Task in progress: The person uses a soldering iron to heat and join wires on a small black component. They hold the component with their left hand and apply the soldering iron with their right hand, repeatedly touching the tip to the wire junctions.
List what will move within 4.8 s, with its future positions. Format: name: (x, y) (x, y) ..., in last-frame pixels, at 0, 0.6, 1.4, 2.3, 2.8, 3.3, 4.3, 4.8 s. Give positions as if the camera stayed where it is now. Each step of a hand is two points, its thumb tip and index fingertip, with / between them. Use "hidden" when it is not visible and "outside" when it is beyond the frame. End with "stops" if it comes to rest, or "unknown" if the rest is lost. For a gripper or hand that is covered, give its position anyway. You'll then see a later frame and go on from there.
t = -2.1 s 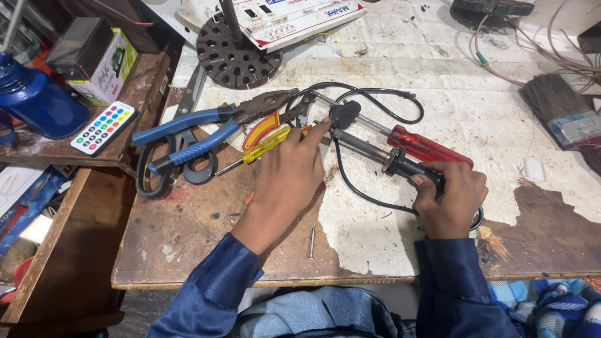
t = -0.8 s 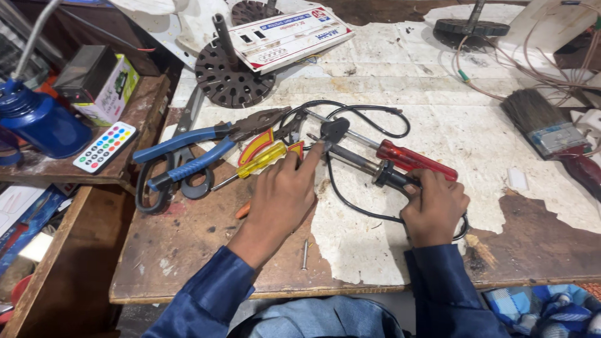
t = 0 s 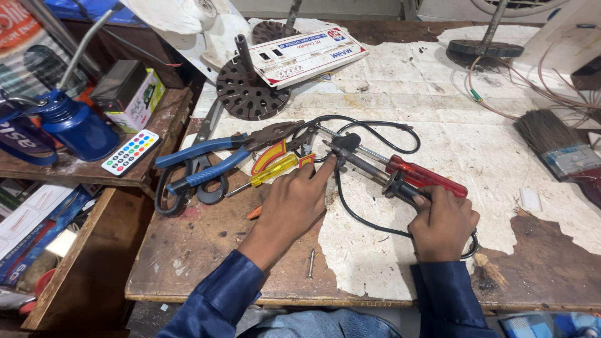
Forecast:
left hand: (318, 184)/(332, 157) (318, 181)/(329, 152) (328, 183)/(348, 154) (338, 178)/(352, 146) (347, 174)/(353, 147) (338, 173)/(351, 150) (311, 180)/(333, 140) (306, 180)/(315, 134)
right hand: (425, 208)/(423, 194) (423, 202)/(423, 194) (422, 202)/(421, 194) (418, 200)/(418, 192) (421, 197)/(422, 192) (424, 196)/(426, 192) (424, 192)/(427, 193) (430, 199)/(429, 190)

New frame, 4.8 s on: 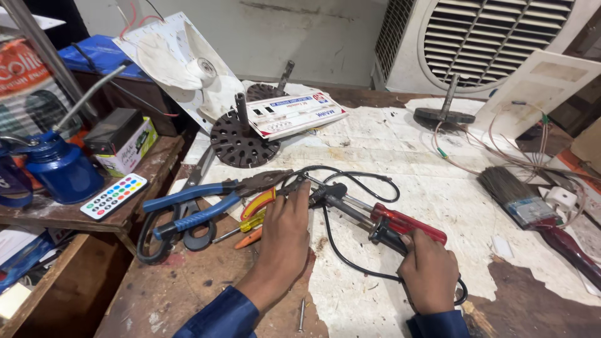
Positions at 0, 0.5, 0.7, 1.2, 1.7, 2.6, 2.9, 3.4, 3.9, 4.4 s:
left hand: (293, 227)/(303, 183) (290, 224)/(307, 183) (292, 225)/(306, 183) (305, 225)/(313, 190) (304, 228)/(308, 194) (315, 242)/(324, 197) (314, 240)/(333, 204) (315, 244)/(329, 204) (301, 233)/(315, 188) (317, 232)/(318, 196)
right hand: (412, 248)/(410, 239) (409, 231)/(413, 238) (408, 229)/(413, 237) (410, 221)/(416, 230) (406, 222)/(413, 230) (408, 231)/(413, 236) stops

